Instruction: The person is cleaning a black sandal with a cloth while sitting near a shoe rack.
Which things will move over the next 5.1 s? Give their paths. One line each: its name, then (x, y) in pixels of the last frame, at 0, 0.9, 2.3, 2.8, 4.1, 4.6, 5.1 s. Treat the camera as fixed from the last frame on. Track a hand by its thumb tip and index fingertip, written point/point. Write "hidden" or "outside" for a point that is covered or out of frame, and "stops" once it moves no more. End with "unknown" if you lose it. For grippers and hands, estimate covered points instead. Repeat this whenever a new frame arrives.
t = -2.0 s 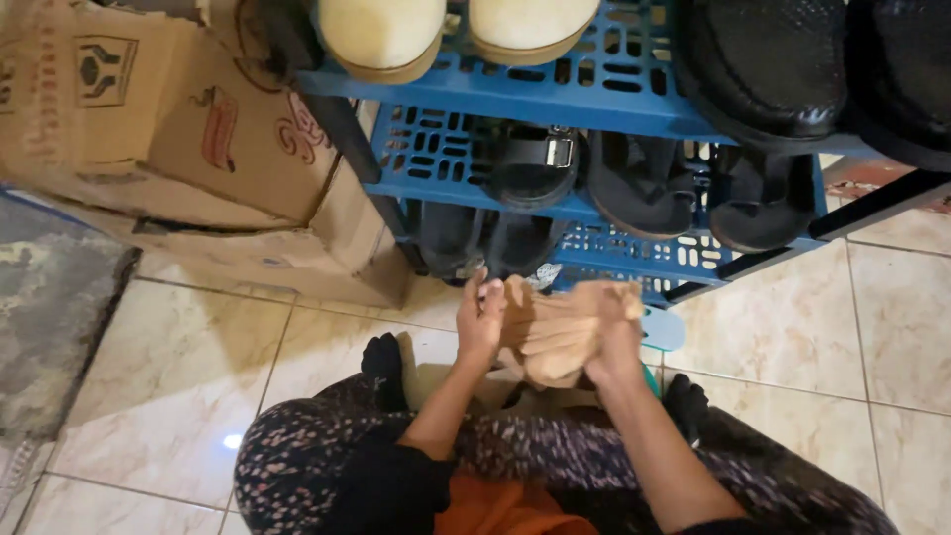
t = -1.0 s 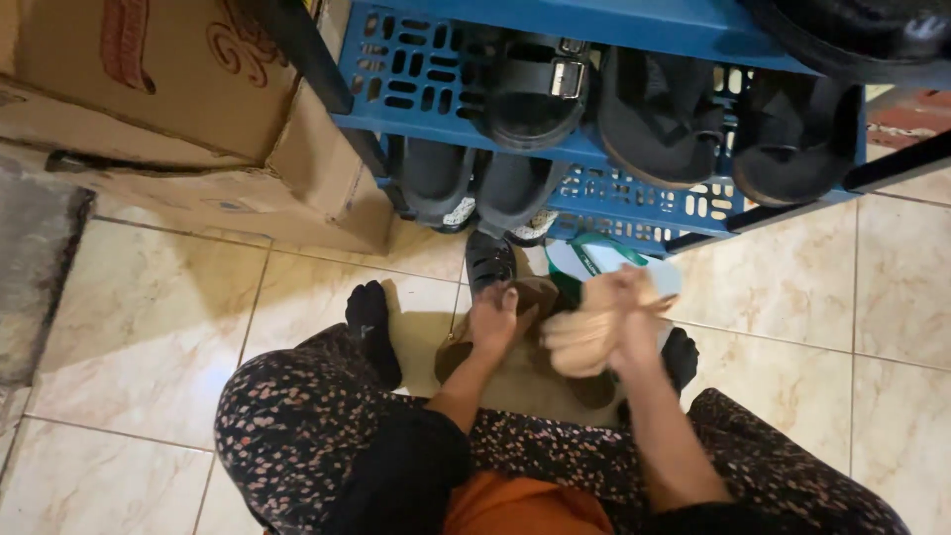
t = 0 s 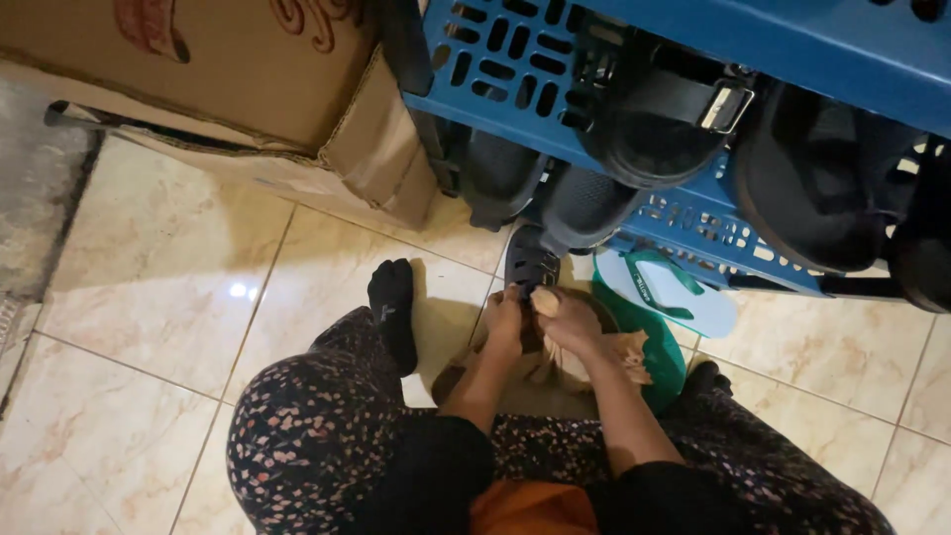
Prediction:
beige cloth: (597, 352) (619, 336) (809, 420) (853, 466) outside (774, 478) (781, 430)
black three-buckle sandal: (530, 267) (569, 284) (813, 461) (815, 371) (941, 467) outside (813, 311)
left hand: (512, 285)/(512, 291) (522, 251)/(515, 252) (734, 373)/(710, 153) (733, 410)/(708, 210) (699, 314)/(756, 177) (845, 362)/(652, 121) (751, 322)/(633, 139)
right hand: (537, 312)/(542, 288) (567, 344)/(566, 319) (764, 400)/(830, 342) (824, 391)/outside outside (644, 434)/(944, 387) (733, 377)/(852, 334)

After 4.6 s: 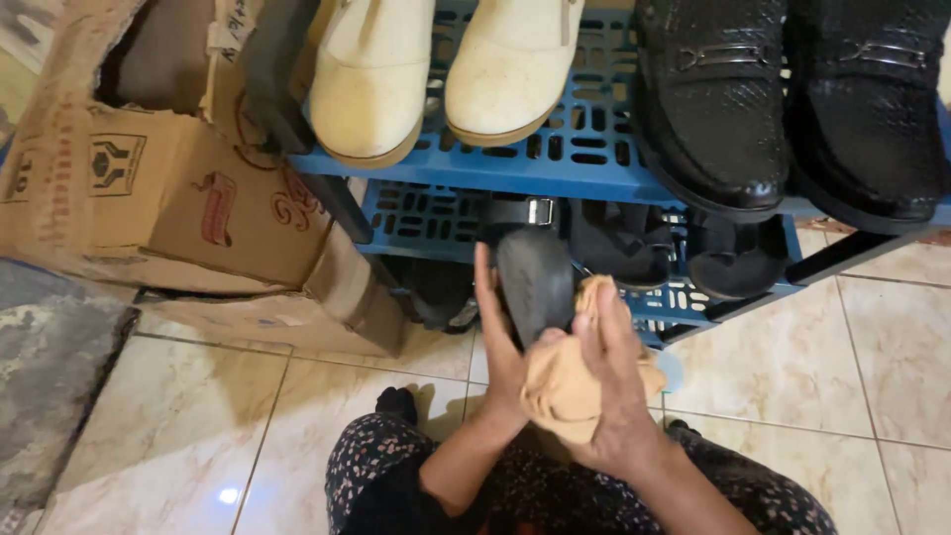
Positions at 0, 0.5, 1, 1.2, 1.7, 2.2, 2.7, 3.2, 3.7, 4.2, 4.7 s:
beige cloth: (568, 386) (577, 369) (578, 375) (549, 388) (536, 391) (557, 405) (622, 387) (548, 398) (557, 391) (554, 394) (581, 396)
black three-buckle sandal: (538, 297) (526, 296) (535, 291) (535, 292) (524, 292) (482, 288) (476, 288) (489, 293) (492, 295) (474, 290) (466, 292)
left hand: (576, 324)/(482, 248) (543, 320)/(485, 256) (558, 324)/(494, 265) (520, 305)/(484, 259) (505, 301)/(467, 257) (409, 290)/(452, 248) (385, 289)/(434, 243) (437, 315)/(414, 255) (439, 317)/(441, 260) (403, 303)/(439, 257) (370, 283)/(414, 239)
right hand: (521, 396)/(587, 316) (552, 352)/(581, 313) (567, 356)/(578, 322) (536, 385)/(539, 354) (524, 394)/(527, 365) (525, 407)/(551, 379) (610, 375)/(639, 351) (549, 386)/(559, 346) (556, 381)/(563, 346) (558, 383)/(568, 346) (570, 376)/(590, 347)

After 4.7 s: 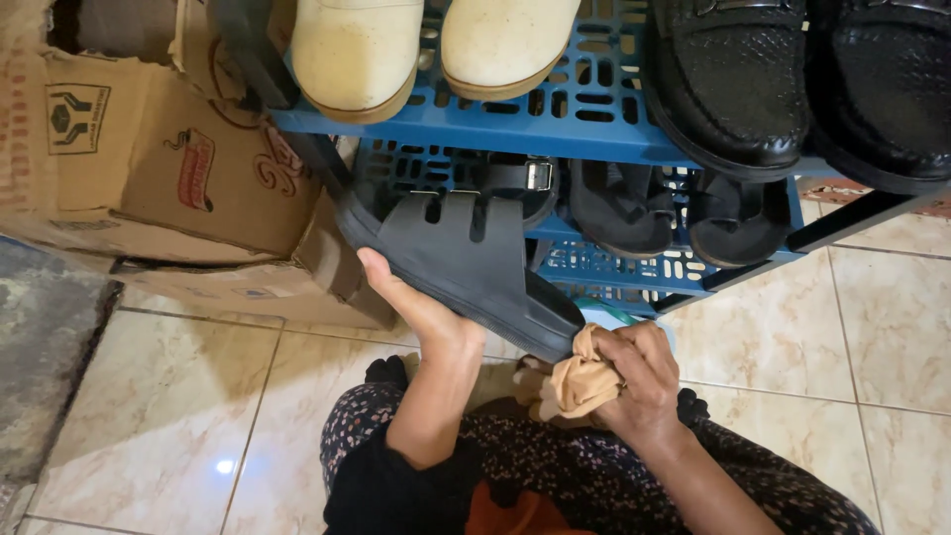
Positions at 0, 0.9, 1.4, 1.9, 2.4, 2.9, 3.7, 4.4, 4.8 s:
beige cloth: (582, 380) (580, 436) (571, 445) (576, 450) (597, 393) (588, 378) (627, 374) (614, 370) (614, 370)
black three-buckle sandal: (464, 270) (478, 270) (490, 281) (495, 285) (506, 296) (493, 281) (476, 272) (492, 284) (498, 281)
left hand: (361, 260)/(409, 213) (404, 282)/(490, 245) (412, 261)/(535, 250) (420, 260)/(541, 251) (424, 267)/(544, 262) (429, 291)/(497, 263) (396, 272)/(471, 233) (416, 271)/(492, 246) (425, 276)/(507, 257)
right hand: (571, 359)/(594, 330) (571, 420)/(578, 416) (557, 442)/(561, 426) (554, 440)/(564, 422) (572, 379)/(586, 359) (573, 379)/(569, 318) (673, 332)/(621, 324) (642, 326)/(607, 308) (638, 326)/(602, 305)

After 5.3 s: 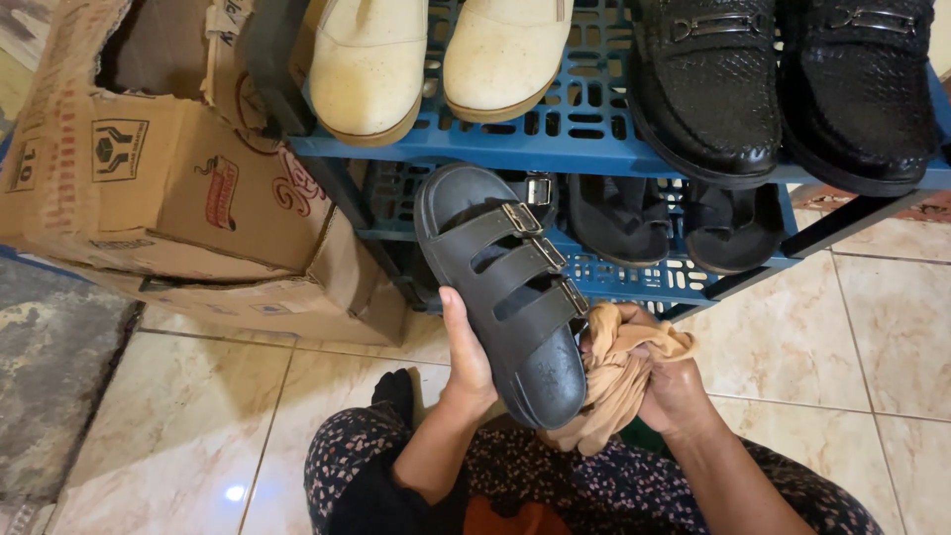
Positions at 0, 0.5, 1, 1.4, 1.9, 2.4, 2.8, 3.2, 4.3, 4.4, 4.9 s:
beige cloth: (617, 374) (615, 374) (614, 373) (629, 363) (590, 405) (564, 379) (590, 439) (573, 440) (555, 430) (564, 429) (554, 438)
black three-buckle sandal: (504, 291) (500, 290) (496, 290) (496, 287) (534, 296) (511, 281) (552, 303) (561, 309) (515, 293) (544, 303) (521, 299)
left hand: (441, 292)/(514, 270) (436, 293)/(511, 272) (430, 292)/(505, 268) (433, 287)/(500, 263) (482, 297)/(530, 275) (463, 292)/(512, 268) (501, 319)/(535, 292) (507, 330)/(551, 304) (458, 322)/(516, 284) (489, 344)/(530, 295) (473, 323)/(523, 290)
right hand: (638, 333)/(603, 314) (637, 331)/(603, 317) (633, 332)/(602, 317) (645, 320)/(668, 289) (584, 354)/(607, 350) (568, 379)/(572, 361) (576, 369)/(562, 355) (559, 360)/(555, 333) (566, 380)/(556, 372) (577, 371)/(564, 360) (559, 394)/(571, 404)

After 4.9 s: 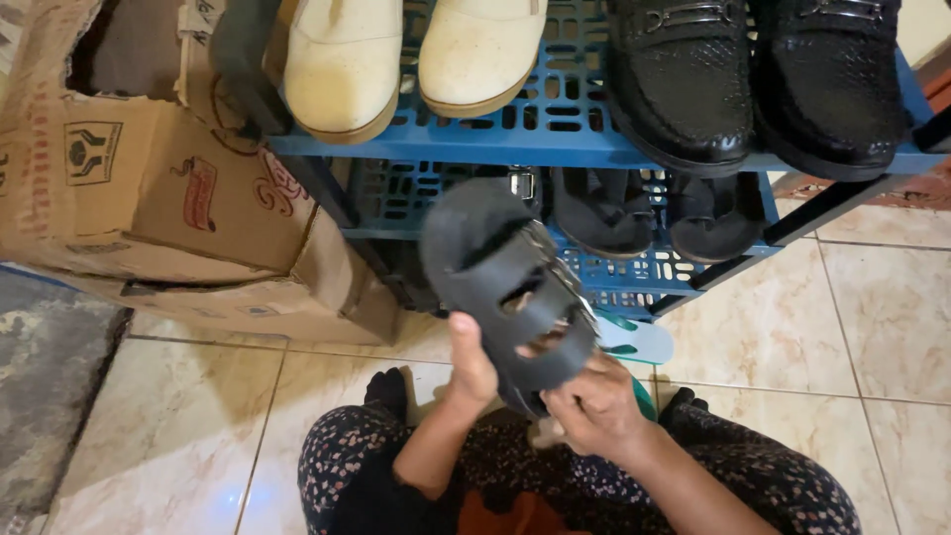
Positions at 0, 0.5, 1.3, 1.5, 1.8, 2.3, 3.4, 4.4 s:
beige cloth: (547, 431) (579, 372) (570, 393) (645, 301) (665, 301) (656, 311) (647, 282) (598, 330)
black three-buckle sandal: (511, 294) (416, 256) (457, 269) (514, 283) (565, 317) (587, 352) (558, 363) (565, 335)
left hand: (463, 319)/(513, 286) (353, 294)/(396, 236) (408, 284)/(454, 253) (474, 297)/(471, 252) (571, 340)/(534, 279) (603, 388)/(549, 296) (511, 316)/(570, 326) (585, 353)/(539, 275)
right hand: (550, 388)/(563, 397) (597, 340)/(583, 335) (597, 332)/(568, 340) (684, 315)/(696, 286) (664, 319)/(690, 307) (657, 302)/(638, 286) (648, 290)/(668, 264) (583, 337)/(577, 334)

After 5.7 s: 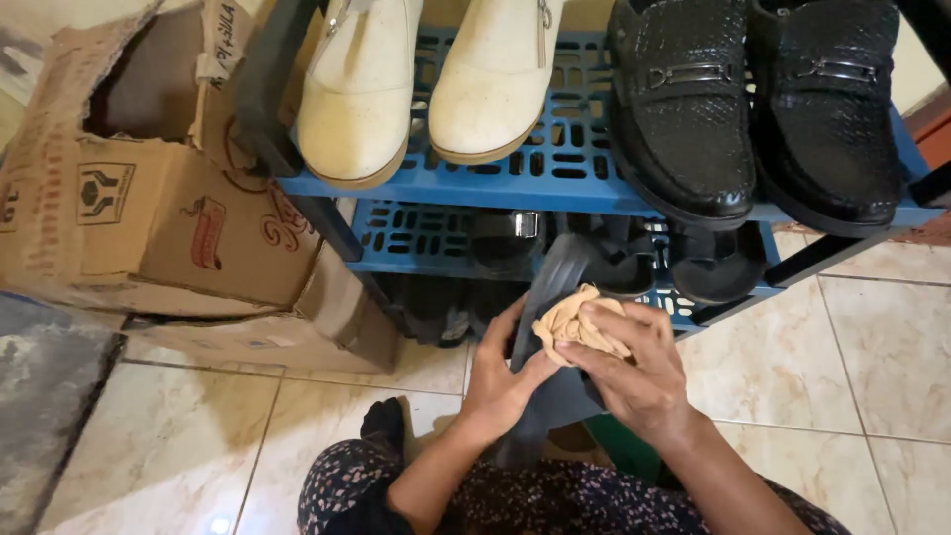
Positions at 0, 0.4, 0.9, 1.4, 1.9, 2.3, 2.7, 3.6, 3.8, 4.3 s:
beige cloth: (580, 325) (592, 311) (618, 308) (643, 318) (635, 333) (646, 333) (657, 415) (637, 365) (636, 364) (615, 369)
black three-buckle sandal: (553, 357) (555, 356) (561, 361) (569, 365) (559, 367) (568, 377) (566, 375) (544, 365) stops
left hand: (558, 353)/(528, 295) (553, 354)/(539, 308) (546, 363)/(548, 324) (540, 367)/(563, 342) (515, 349)/(566, 331) (531, 359)/(567, 324) (534, 364)/(568, 339) (476, 316)/(557, 314) (467, 309)/(548, 312) (476, 310)/(551, 321)
right hand: (577, 356)/(563, 342) (585, 338)/(576, 318) (615, 318)/(601, 305) (640, 346)/(627, 325) (634, 361)/(635, 315) (634, 343)/(633, 323) (639, 337)/(631, 322) (659, 299)/(653, 295) (664, 315)/(669, 300) (619, 359)/(631, 341)

